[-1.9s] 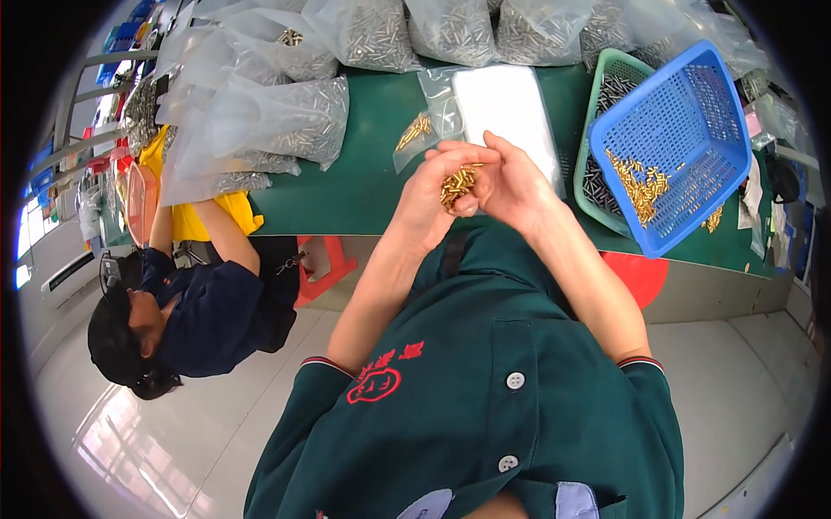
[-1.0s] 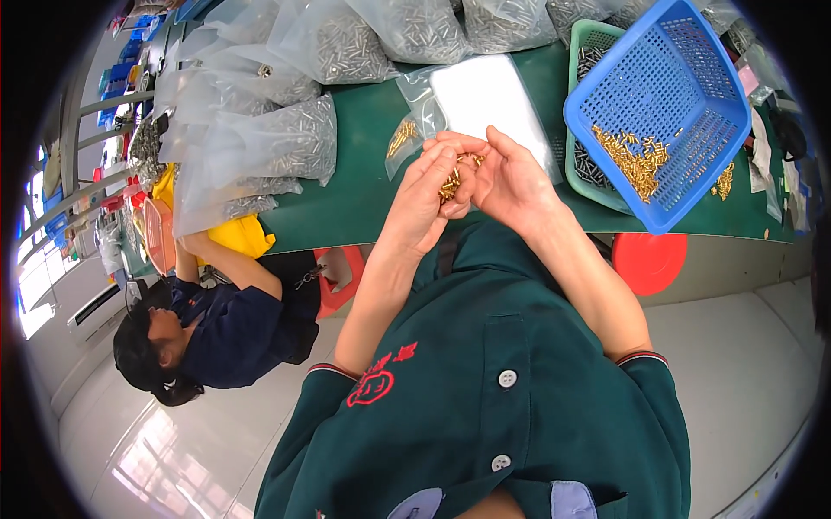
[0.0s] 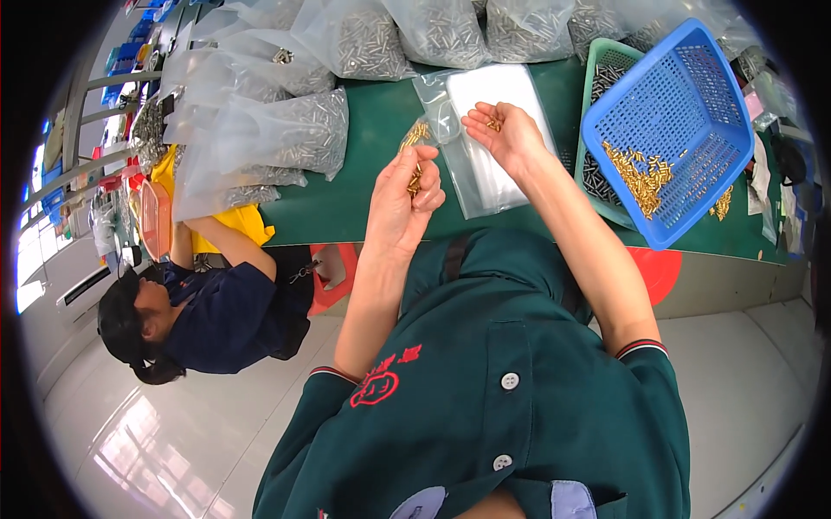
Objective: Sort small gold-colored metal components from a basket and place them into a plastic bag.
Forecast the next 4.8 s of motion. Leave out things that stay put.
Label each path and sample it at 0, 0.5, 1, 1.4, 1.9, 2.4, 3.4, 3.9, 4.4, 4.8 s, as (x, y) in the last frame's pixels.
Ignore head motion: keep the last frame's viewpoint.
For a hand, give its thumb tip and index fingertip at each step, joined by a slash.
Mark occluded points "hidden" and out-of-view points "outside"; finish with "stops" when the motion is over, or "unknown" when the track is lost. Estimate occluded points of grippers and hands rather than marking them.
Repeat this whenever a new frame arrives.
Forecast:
handful of gold metal components: (415, 180) (402, 182) (427, 181) (473, 199) (459, 201) (464, 200) (413, 186) (397, 191) (418, 187) (434, 184)
left hand: (406, 149)/(431, 153) (389, 150)/(416, 154) (417, 151)/(441, 150) (475, 162)/(501, 167) (465, 160)/(491, 161) (467, 157)/(495, 155) (408, 148)/(443, 142) (390, 155)/(422, 143) unknown
right hand: (494, 109)/(472, 109) (456, 83)/(456, 118) (482, 107)/(455, 123) (508, 146)/(456, 151) (514, 143)/(461, 145) (510, 142)/(457, 145) (503, 137)/(457, 144) (470, 92)/(453, 115) (458, 84)/(452, 125) (481, 130)/(450, 144)

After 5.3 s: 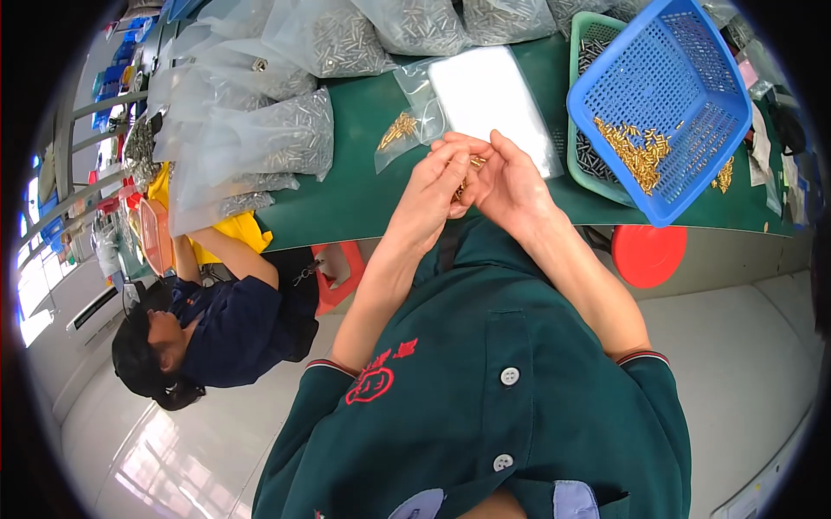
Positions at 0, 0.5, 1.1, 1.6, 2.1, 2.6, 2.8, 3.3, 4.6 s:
handful of gold metal components: (461, 188) (451, 191) (407, 176) (380, 178) (379, 177) (378, 175) (343, 199) (333, 234) (462, 210)
left hand: (461, 152)/(486, 156) (453, 151)/(480, 151) (401, 138)/(431, 134) (365, 145)/(394, 141) unknown
right hand: (493, 132)/(443, 139) (487, 129)/(434, 138) (488, 127)/(437, 135) (464, 91)/(442, 105) (443, 79)/(437, 118) (459, 121)/(446, 132) (428, 182)/(421, 178) (394, 161)/(399, 158) (488, 150)/(440, 158)

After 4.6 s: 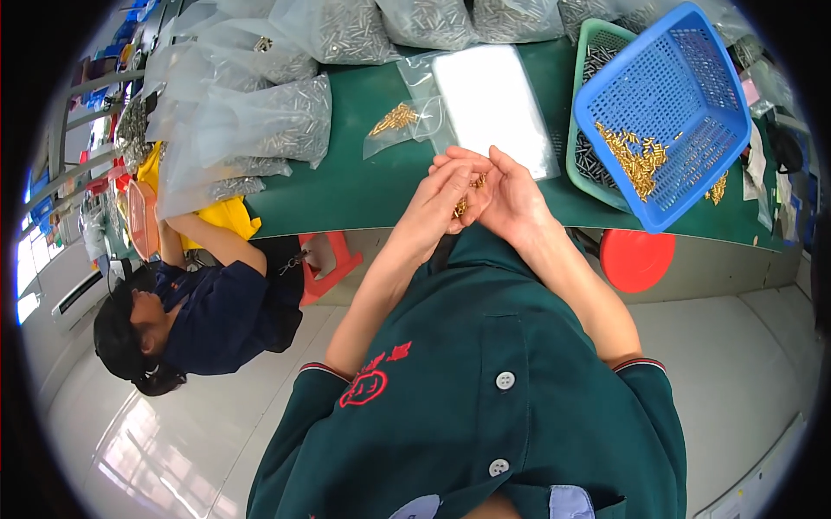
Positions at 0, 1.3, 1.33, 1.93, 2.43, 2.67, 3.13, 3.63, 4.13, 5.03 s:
handful of gold metal components: (461, 206) (427, 185) (424, 184) (391, 188) (379, 190) (383, 184) (467, 187) (460, 181) (447, 181) (421, 195)
left hand: (466, 173)/(485, 173) (431, 158)/(454, 153) (425, 156)/(448, 150) (385, 159)/(405, 151) (372, 163)/(392, 152) (375, 158)/(395, 148) (464, 176)/(479, 162) (460, 182)/(478, 167) (459, 171)/(472, 164) (427, 157)/(443, 140)
right hand: (489, 148)/(441, 152) (494, 140)/(447, 141) (494, 140)/(448, 140) (464, 108)/(444, 112) unknown

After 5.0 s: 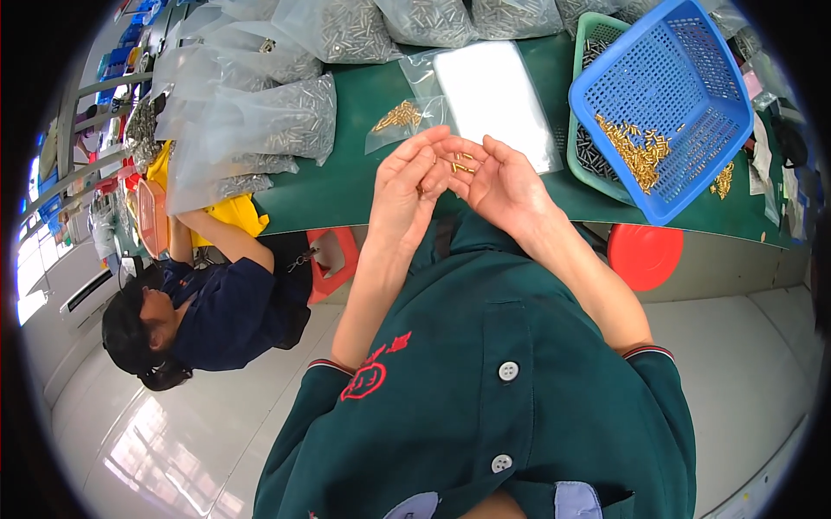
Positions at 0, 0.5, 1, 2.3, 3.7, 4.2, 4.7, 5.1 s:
handful of gold metal components: (421, 186) (396, 176) (380, 182) (440, 179) (413, 186) (405, 182) (423, 174) (451, 190)
left hand: (425, 148)/(441, 132) (391, 147)/(400, 128) (372, 156)/(378, 137) (432, 141)/(461, 134) (395, 171)/(400, 162) (388, 169)/(396, 158) (407, 153)/(428, 146) (447, 163)/(468, 154)
right hand: (483, 138)/(445, 143) (485, 133)/(448, 135) (454, 94)/(435, 113) (480, 129)/(438, 145) (475, 130)/(455, 128) (454, 99)/(436, 116) (460, 122)/(429, 135) (474, 134)/(427, 141)

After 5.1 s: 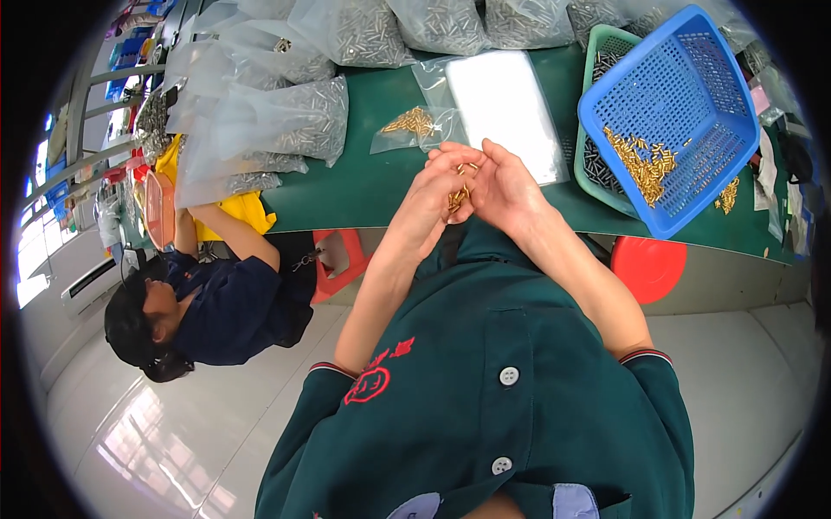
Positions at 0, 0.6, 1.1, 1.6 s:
handful of gold metal components: (458, 197) (429, 192) (408, 189) (404, 189)
left hand: (455, 171)/(477, 163) (458, 184)/(474, 152) (396, 173)/(396, 157) (389, 173)/(393, 158)
right hand: (484, 143)/(437, 148) (483, 144)/(438, 151) (494, 138)/(468, 138) (475, 113)/(446, 123)

